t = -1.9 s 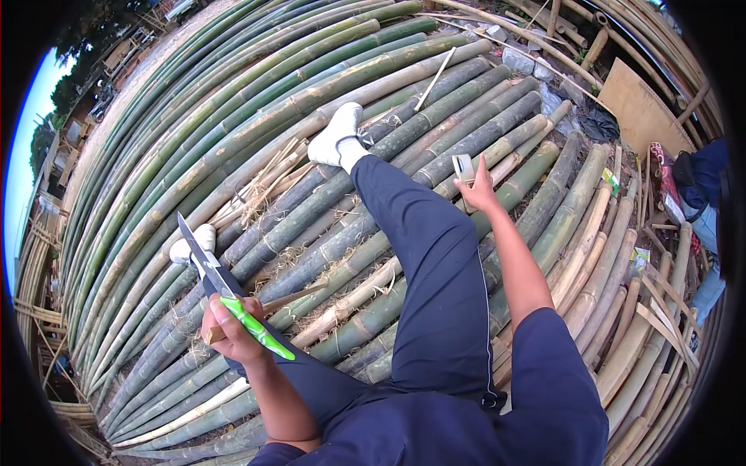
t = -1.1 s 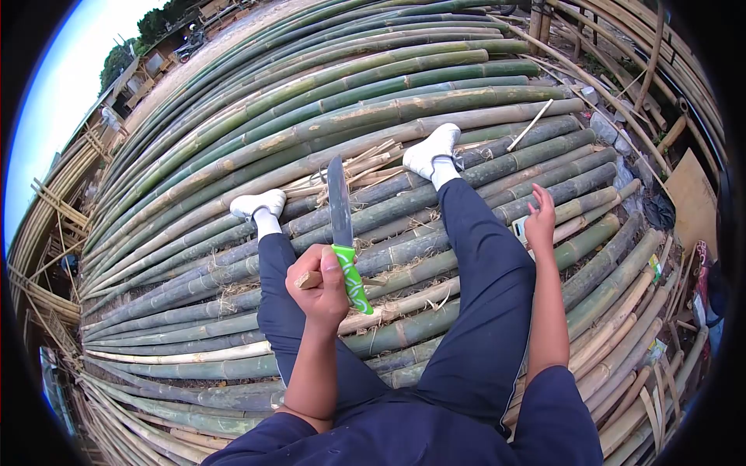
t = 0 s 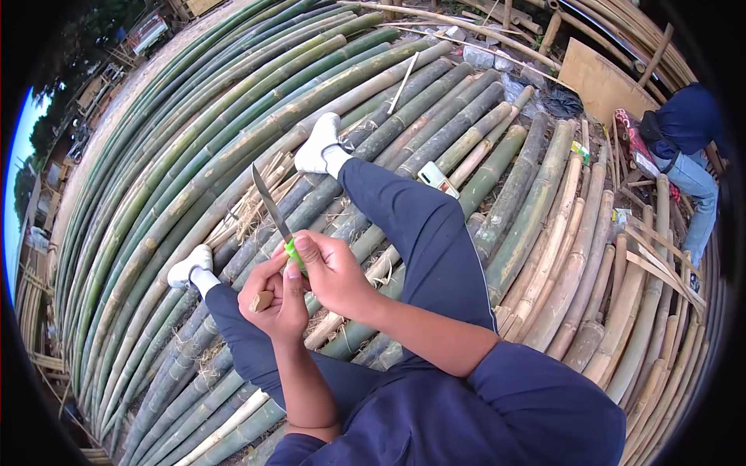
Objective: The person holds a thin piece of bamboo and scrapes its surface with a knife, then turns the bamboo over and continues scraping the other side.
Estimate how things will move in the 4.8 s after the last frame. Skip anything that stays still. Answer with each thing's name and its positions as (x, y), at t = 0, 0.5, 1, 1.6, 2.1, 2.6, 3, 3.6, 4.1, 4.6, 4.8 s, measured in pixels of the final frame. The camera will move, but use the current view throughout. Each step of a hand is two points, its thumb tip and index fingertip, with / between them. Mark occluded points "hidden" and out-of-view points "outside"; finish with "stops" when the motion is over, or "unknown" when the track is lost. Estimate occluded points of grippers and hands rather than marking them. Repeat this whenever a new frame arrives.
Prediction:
green-handled knife: (288, 239) (316, 250) (306, 282) (319, 285) (283, 300) (286, 306) (291, 301) (303, 277) (313, 256) (310, 256) (309, 265)
thin bamboo strip: (263, 299) (252, 307) (254, 281) (255, 289) (252, 306) (256, 320) (259, 314) stops
left hand: (289, 263)/(282, 254) (175, 357)/(194, 329) (181, 306)/(220, 295) (184, 321)/(221, 311) (174, 350)/(205, 336) (177, 369)/(211, 359) (198, 348)/(220, 346) (190, 340)/(218, 344) (191, 345)/(218, 347) unknown
right hand: (297, 238)/(280, 253) (319, 253)/(316, 262) (313, 288)/(319, 290) (324, 291)/(331, 293) (289, 305)/(298, 306) (294, 310)/(304, 310) (298, 311)/(307, 312) (303, 295)/(307, 303) (311, 282)/(303, 268) (307, 263)/(286, 256) (303, 266)/(292, 271)

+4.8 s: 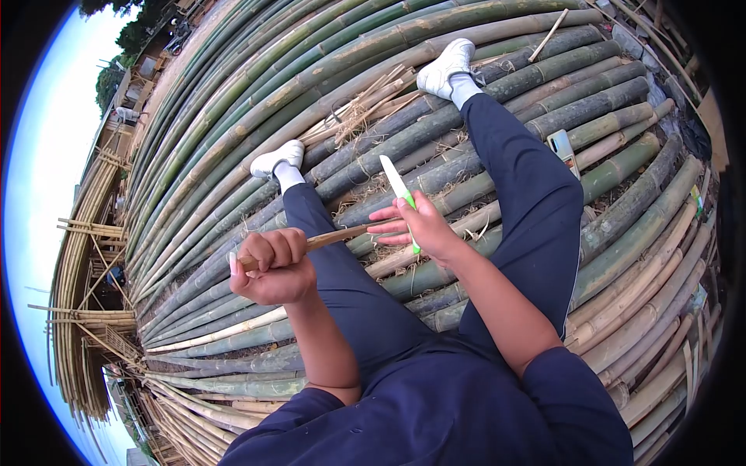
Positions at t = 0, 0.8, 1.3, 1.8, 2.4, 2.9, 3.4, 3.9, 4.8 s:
green-handled knife: (404, 199) (357, 225) (345, 228) (359, 229) (360, 222) (372, 217) (368, 218) (361, 218) (371, 220)
thin bamboo strip: (326, 239) (328, 232) (320, 240) (327, 242) (335, 237) (336, 226) (338, 226) (325, 224) (341, 230)
left hand: (231, 260)/(265, 268) (232, 253)/(268, 259) (222, 262)/(255, 268) (227, 267)/(262, 270) (237, 257)/(275, 261) (230, 239)/(267, 246) (234, 242)/(269, 249) (214, 235)/(248, 240) (229, 249)/(267, 252)
right hand: (397, 199)/(383, 199) (366, 239)/(375, 238) (358, 248)/(371, 247) (364, 244)/(375, 245) (366, 241)/(379, 241) (379, 232)/(392, 236) (375, 235)/(385, 233) stops

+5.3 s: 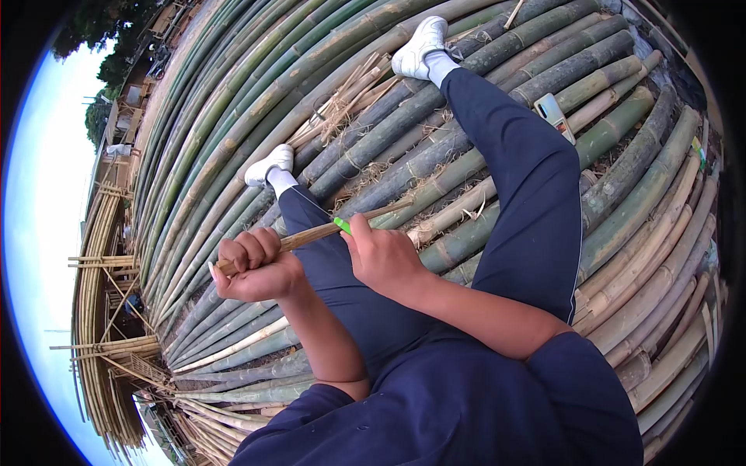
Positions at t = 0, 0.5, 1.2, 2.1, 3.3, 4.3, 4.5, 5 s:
green-handled knife: (333, 218) (353, 223) (340, 222) (361, 214) (384, 212) (356, 203) (372, 207) (346, 223)
right hand: (349, 236)/(363, 235) (366, 235)/(376, 235) (357, 237)/(367, 236) (372, 229)/(383, 229) (391, 225)/(399, 225) (368, 218)/(380, 220) (378, 219)/(388, 220) (357, 238)/(369, 239)

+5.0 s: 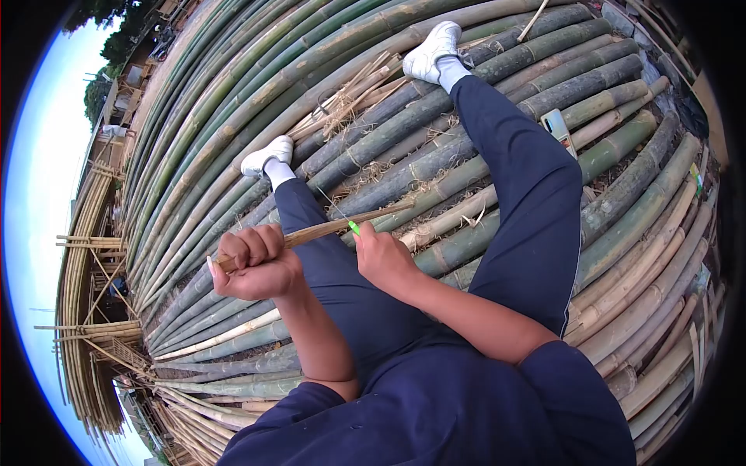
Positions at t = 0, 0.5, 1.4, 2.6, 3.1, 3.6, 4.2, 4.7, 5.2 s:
green-handled knife: (350, 221) (374, 210) (379, 212) (349, 223) (371, 212) (348, 222) (354, 218) (378, 219) (373, 208)
left hand: (206, 263)/(242, 261) (199, 261)/(231, 261) (200, 261)/(234, 260) (195, 254)/(224, 255) (198, 248)/(231, 249) (204, 249)/(242, 250) (201, 249)/(234, 253) (200, 253)/(234, 253) unknown
right hand: (360, 237)/(371, 239) (376, 225)/(386, 226) (384, 224)/(394, 227) (357, 238)/(369, 239) (377, 222)/(386, 225) (362, 236)/(374, 237) (363, 235)/(374, 236) (376, 235)/(385, 233) (382, 230)/(389, 228)

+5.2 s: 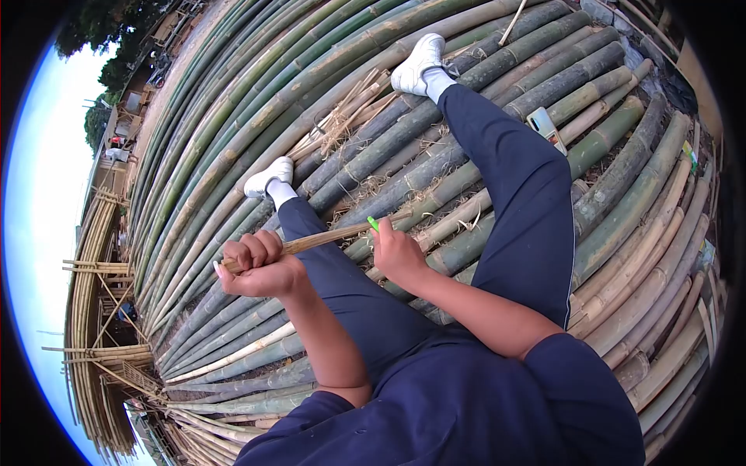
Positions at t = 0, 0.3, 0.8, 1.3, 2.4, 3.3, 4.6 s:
green-handled knife: (369, 218) (376, 213) (379, 228) (349, 235) (384, 228) (385, 231) (375, 219)

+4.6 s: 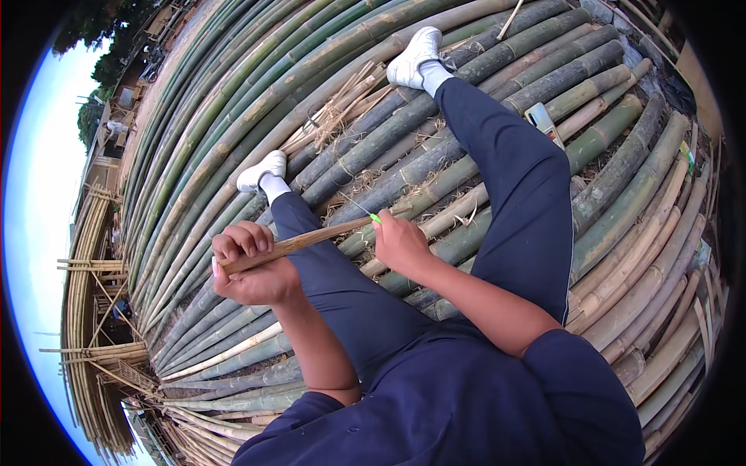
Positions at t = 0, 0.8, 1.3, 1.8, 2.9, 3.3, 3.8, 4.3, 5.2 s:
green-handled knife: (371, 214) (391, 216) (373, 225) (372, 225) (327, 246) (328, 234) (358, 232) (399, 216) (393, 219)
left hand: (206, 264)/(240, 259) (204, 275)/(251, 259) (205, 262)/(243, 259) (206, 266)/(244, 261) (206, 264)/(243, 261) (218, 268)/(260, 264) (203, 266)/(232, 263) stops
right hand: (378, 225)/(386, 227) (393, 226)/(400, 227) (372, 231)/(379, 231) (373, 231)/(382, 232) (330, 255)/(341, 256) (335, 243)/(347, 248) (359, 239)/(368, 241) (401, 224)/(408, 226) (396, 227)/(402, 230)

